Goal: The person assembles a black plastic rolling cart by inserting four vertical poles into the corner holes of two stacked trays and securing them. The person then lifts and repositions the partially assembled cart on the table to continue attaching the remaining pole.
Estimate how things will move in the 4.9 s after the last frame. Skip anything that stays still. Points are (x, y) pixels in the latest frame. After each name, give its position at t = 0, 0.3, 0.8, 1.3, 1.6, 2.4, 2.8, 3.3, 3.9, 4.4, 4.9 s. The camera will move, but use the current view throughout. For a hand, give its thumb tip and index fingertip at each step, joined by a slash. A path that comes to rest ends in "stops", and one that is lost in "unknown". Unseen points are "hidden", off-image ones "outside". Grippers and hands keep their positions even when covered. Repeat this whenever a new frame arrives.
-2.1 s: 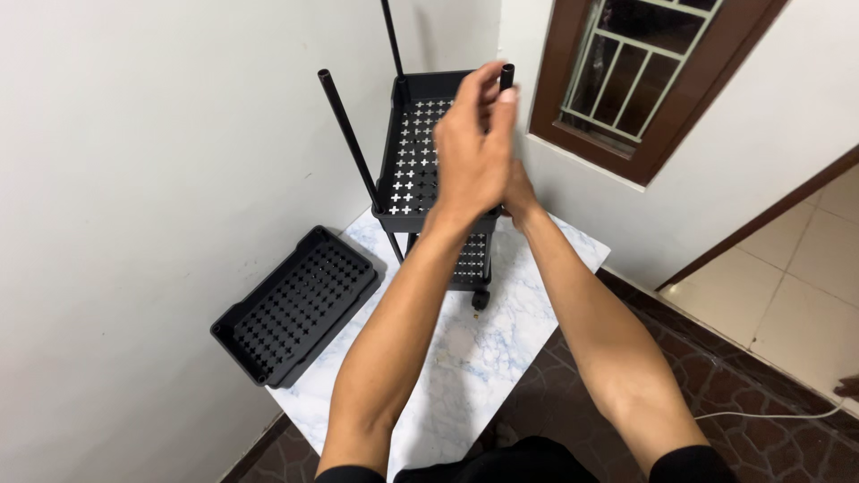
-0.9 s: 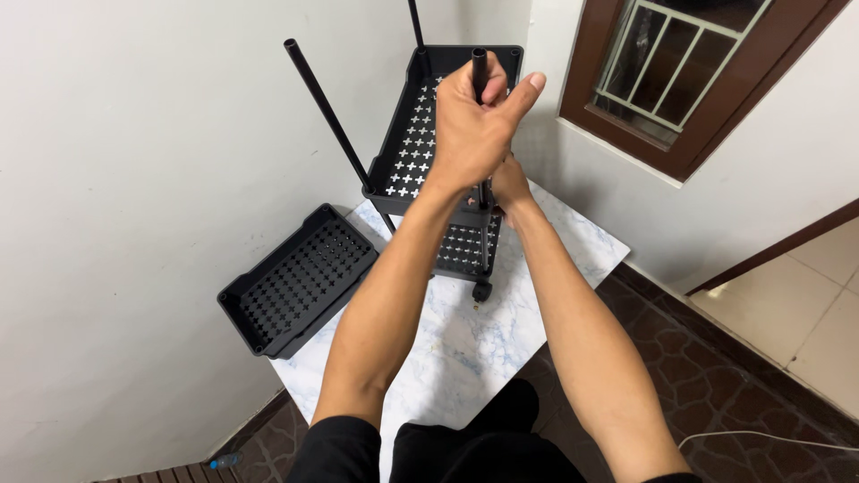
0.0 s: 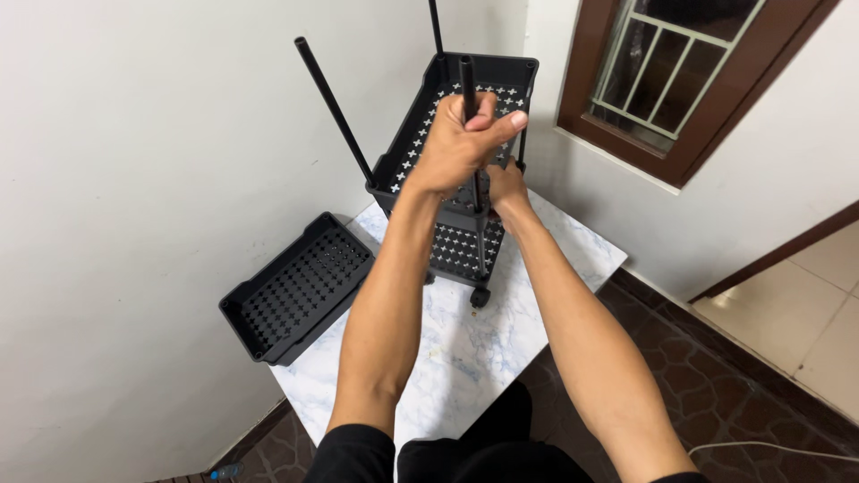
black pole: (472, 134) (477, 130) (483, 138) (480, 130) (489, 134) (490, 131) (493, 126) (492, 131) (492, 131) stops
left hand: (521, 115)/(465, 134) (524, 124)/(491, 139) (528, 144)/(479, 156) (524, 141)/(495, 158) (533, 159)/(487, 164) (510, 154)/(490, 177) (500, 109)/(501, 106) (543, 97)/(479, 101) (543, 31)/(499, 85) (524, 55)/(507, 74) (532, 75)/(487, 96)
right hand: (487, 159)/(487, 159) (482, 146)/(481, 152) (475, 159)/(473, 159) (484, 159)/(478, 155) (478, 169)/(479, 170) (492, 157)/(483, 164) (485, 153)/(478, 152) (492, 162)/(481, 163) (486, 156)/(476, 157) (485, 160)/(475, 160) (481, 153)/(470, 162)

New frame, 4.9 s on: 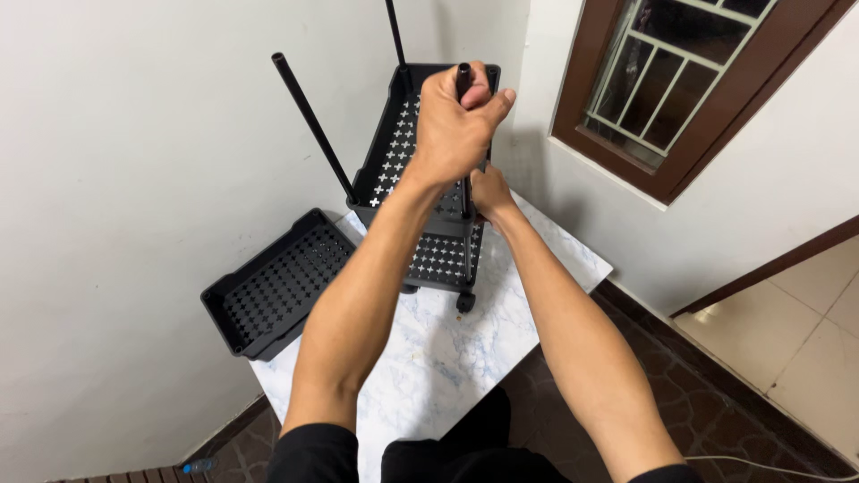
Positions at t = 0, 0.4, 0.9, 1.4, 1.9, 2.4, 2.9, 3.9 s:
black pole: (464, 142) (463, 137) (463, 140) (467, 138) (470, 135) (464, 137) (466, 128) (481, 132)
left hand: (512, 86)/(466, 105) (513, 115)/(481, 90) (504, 111)/(468, 142) (508, 142)/(485, 131) (509, 144)/(466, 154) (492, 144)/(477, 160) (486, 147)/(467, 167) (372, 185)/(368, 180)
right hand: (468, 160)/(457, 168) (459, 160)/(448, 150) (453, 166)/(450, 165) (481, 150)/(482, 157) (463, 163)/(462, 173) (477, 164)/(472, 168) stops

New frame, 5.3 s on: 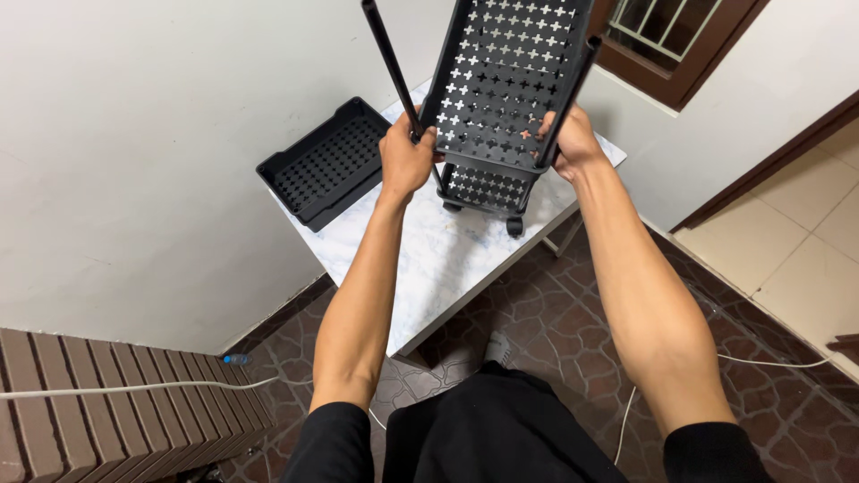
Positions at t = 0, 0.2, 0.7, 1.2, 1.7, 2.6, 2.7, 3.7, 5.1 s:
black two-tier rolling cart: (497, 114) (496, 121) (504, 113) (507, 86) (520, 65) (522, 49) (521, 48) (499, 90) (482, 97)
black pole: (568, 103) (567, 87) (565, 65) (519, 26) (469, 21) outside outside outside outside
left hand: (433, 126)/(429, 107) (432, 123)/(429, 108) (439, 105)/(438, 91) (425, 64)/(428, 52) (423, 31)/(415, 26) (464, 73)/(424, 45) (458, 69)/(420, 41) (406, 40)/(405, 31) (337, 208)/(334, 210)
right hand: (541, 126)/(540, 108) (545, 122)/(542, 117) (543, 108)/(534, 114) (555, 69)/(549, 91) (609, 21)/(650, 4) (604, 24)/(636, 8) (603, 29)/(635, 12) (545, 142)/(590, 120) (371, 194)/(368, 189)

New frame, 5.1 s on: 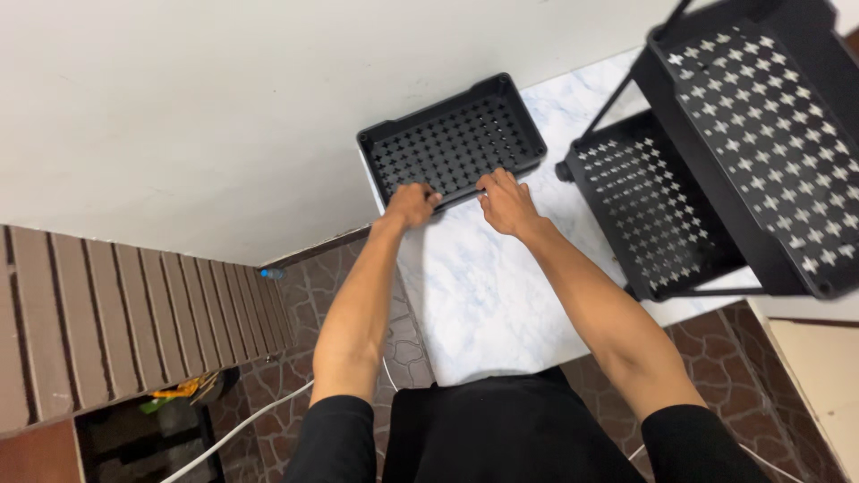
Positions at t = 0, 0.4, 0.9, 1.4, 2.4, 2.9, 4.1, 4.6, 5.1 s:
black pole: hidden hidden (463, 175) (476, 182) (542, 218) (547, 209) (575, 263) (580, 256) (557, 204)
left hand: (436, 195)/(430, 194) (446, 195)/(438, 198) (431, 182)/(430, 194) (459, 207)/(462, 215) (511, 200)/(535, 181) (496, 178)/(508, 181) (579, 286)/(598, 289) (583, 274)/(601, 275) (522, 150)/(526, 159)
right hand: (482, 199)/(480, 189) (468, 192)/(467, 183) (482, 172)/(490, 157) (506, 150)/(502, 129) (549, 261)/(551, 238) (599, 247)/(610, 236) (585, 260)/(571, 251) (577, 268)/(578, 252) (592, 253)/(584, 250)

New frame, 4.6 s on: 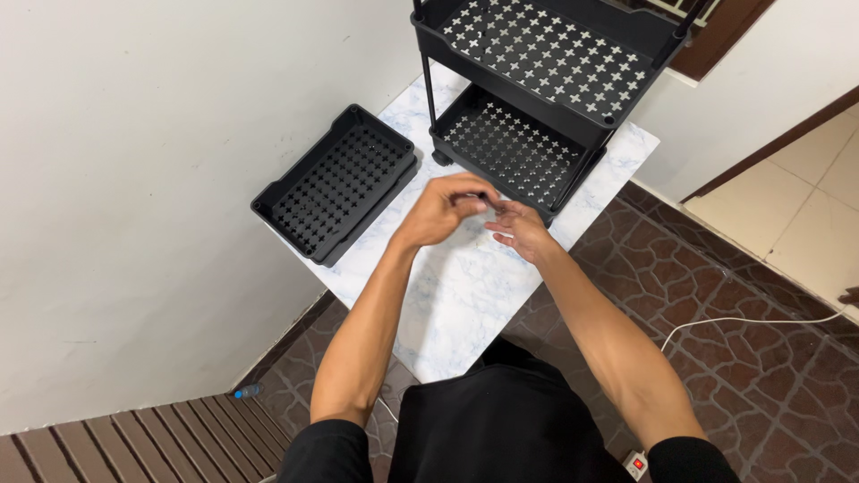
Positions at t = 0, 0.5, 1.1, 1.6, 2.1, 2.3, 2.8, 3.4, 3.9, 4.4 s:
black two-tier rolling cart: (530, 97) (530, 97) (530, 97) (553, 63) (552, 59) (548, 52) (548, 50) (551, 51) (552, 46) (555, 43)
black pole: (489, 200) (448, 170) (471, 40) outside outside outside outside outside outside outside
left hand: (486, 205)/(497, 196) (398, 143)/(405, 149) (478, 28)/(481, 1) outside outside outside outside outside outside outside
right hand: (499, 216)/(495, 204) (494, 192)/(489, 195) (569, 125)/(625, 94) (593, 111)/(618, 94) (601, 100)/(627, 77) (596, 105)/(624, 73) (595, 103)/(635, 61) (590, 100)/(635, 53) (589, 100)/(645, 44) (591, 99)/(643, 47)

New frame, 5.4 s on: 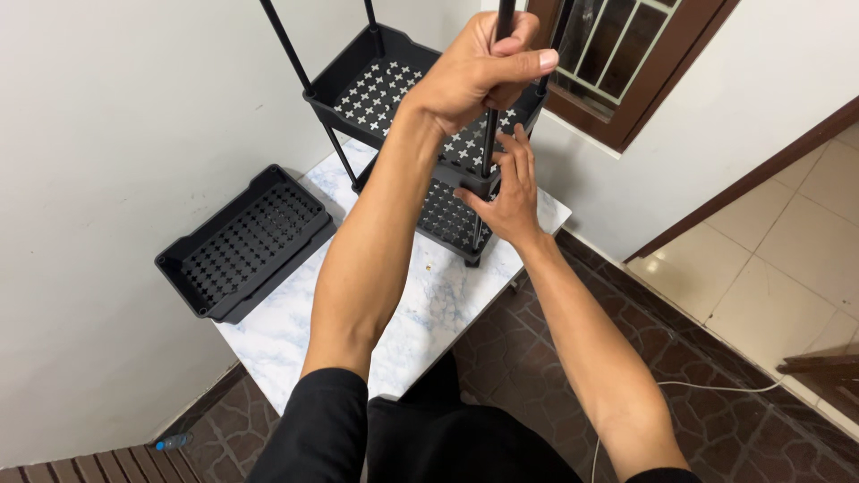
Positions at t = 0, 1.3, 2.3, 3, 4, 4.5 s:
black pole: (498, 74) (501, 81) (508, 73) (498, 84) (535, 66) (551, 64)
left hand: (558, 49)/(499, 57) (548, 58)/(513, 89) (556, 47)/(519, 79) (563, 41)/(503, 51) (452, 153)/(427, 121) (460, 153)/(444, 130)
right hand: (455, 192)/(489, 159) (462, 187)/(488, 144) (454, 186)/(492, 144) (456, 190)/(486, 158) (561, 53)/(542, 38) outside/(578, 35)

